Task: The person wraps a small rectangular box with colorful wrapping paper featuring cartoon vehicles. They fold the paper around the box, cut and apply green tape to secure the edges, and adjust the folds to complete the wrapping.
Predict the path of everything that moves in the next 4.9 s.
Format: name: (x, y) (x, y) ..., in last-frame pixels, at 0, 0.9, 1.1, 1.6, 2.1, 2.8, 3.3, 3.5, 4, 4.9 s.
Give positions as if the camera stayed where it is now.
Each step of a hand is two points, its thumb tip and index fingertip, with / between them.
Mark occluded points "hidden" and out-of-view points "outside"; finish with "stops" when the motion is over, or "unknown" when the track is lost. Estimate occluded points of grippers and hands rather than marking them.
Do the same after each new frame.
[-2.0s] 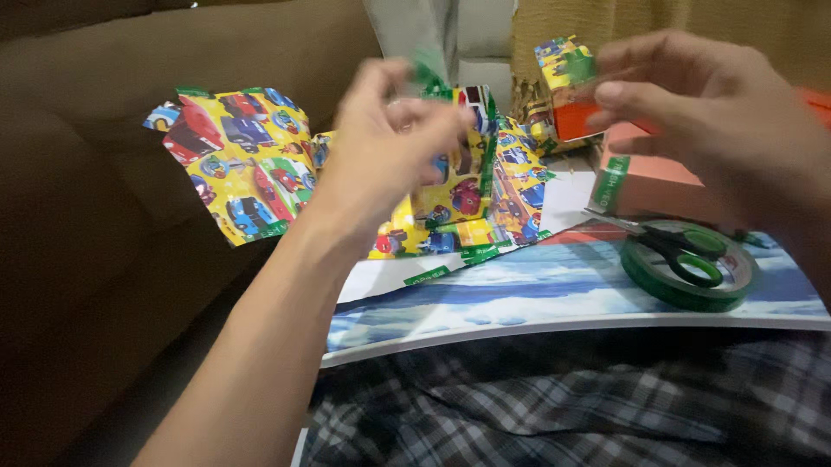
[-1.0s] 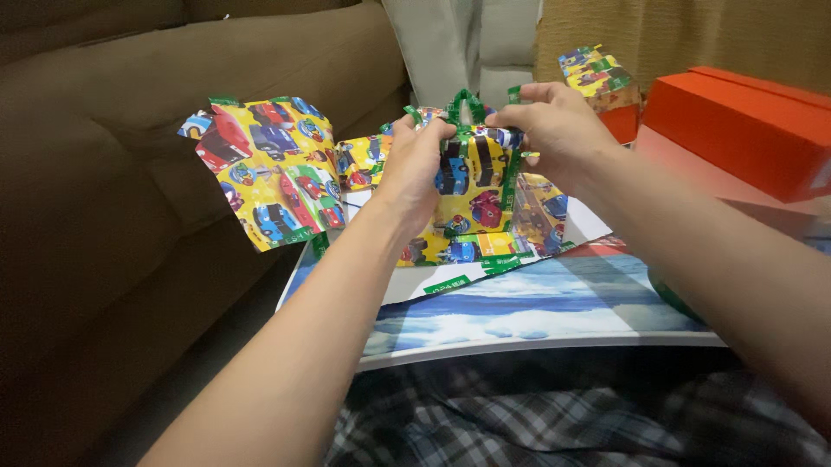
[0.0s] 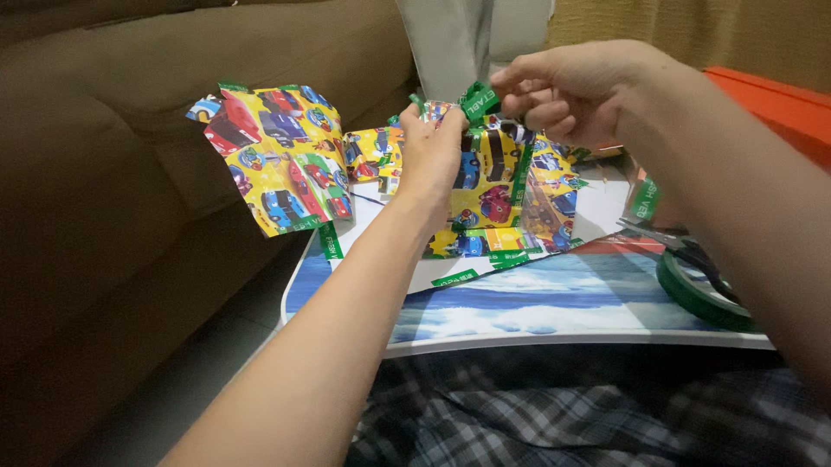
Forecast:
small green tape piece: (478, 101) (493, 112) (492, 113) hidden hidden hidden hidden hidden hidden hidden
small green tape piece: (417, 102) (424, 55) (429, 58) (440, 65) (432, 65) (408, 87) (426, 47) (428, 47) (459, 22) outside
left hand: (461, 116)/(418, 108) (462, 118)/(418, 57) (460, 117)/(422, 58) (463, 119)/(434, 68) (461, 116)/(428, 66) (482, 156)/(407, 86) (486, 154)/(425, 53) (485, 154)/(425, 49) (493, 56)/(471, 28) (527, 114)/(457, 4)
right hand: (501, 81)/(511, 93) (521, 82)/(511, 110) (518, 82)/(510, 111) (539, 67)/(514, 76) (520, 111)/(503, 112) (528, 125)/(522, 111) (507, 151)/(493, 117) (509, 150)/(491, 124) (517, 53)/(504, 54) (548, 1)/(551, 2)

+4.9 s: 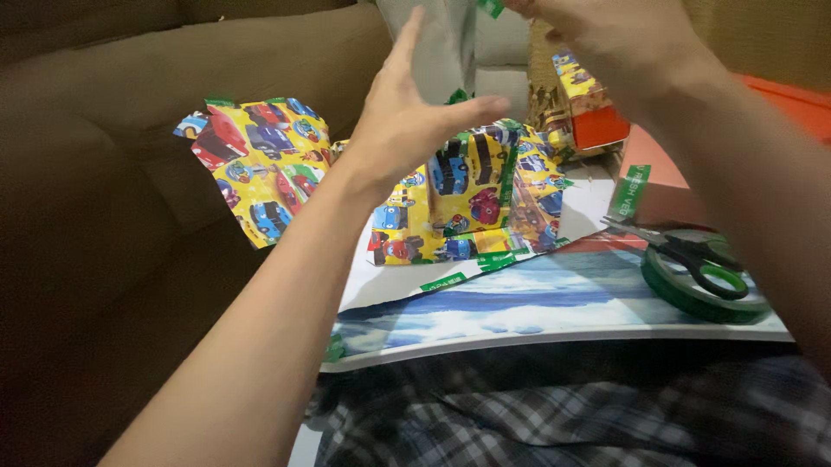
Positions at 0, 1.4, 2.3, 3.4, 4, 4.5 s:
small green tape piece: (491, 6) (488, 61) (491, 92) (464, 125) (462, 132) (459, 136)
left hand: (503, 117)/(432, 14) (468, 165)/(461, 128) (473, 161)/(463, 139) (473, 160)/(428, 122) stops
right hand: (518, 8)/(523, 8) (483, 161)/(493, 63) (503, 82)/(549, 80) (458, 100)/(486, 122) (452, 109)/(487, 127) (453, 127)/(483, 140)

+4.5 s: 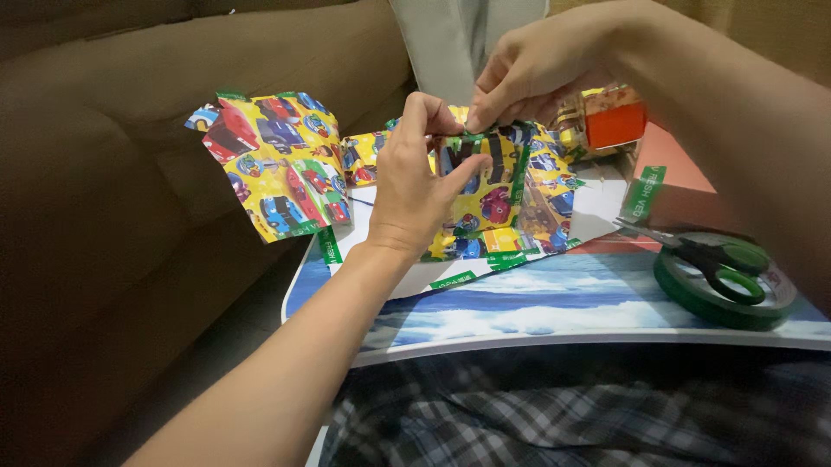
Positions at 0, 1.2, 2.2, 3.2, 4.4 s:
black and green scissors: (695, 252) (695, 252) (695, 252) (695, 252) (743, 214)
left hand: (489, 159)/(446, 124) (484, 163)/(467, 121) (488, 160)/(464, 115) (612, 146)/(604, 146) (624, 195)/(603, 210)
right hand: (468, 124)/(499, 138) (475, 106)/(492, 118) (484, 133)/(485, 116) (704, 224)/(711, 227) (752, 203)/(749, 237)

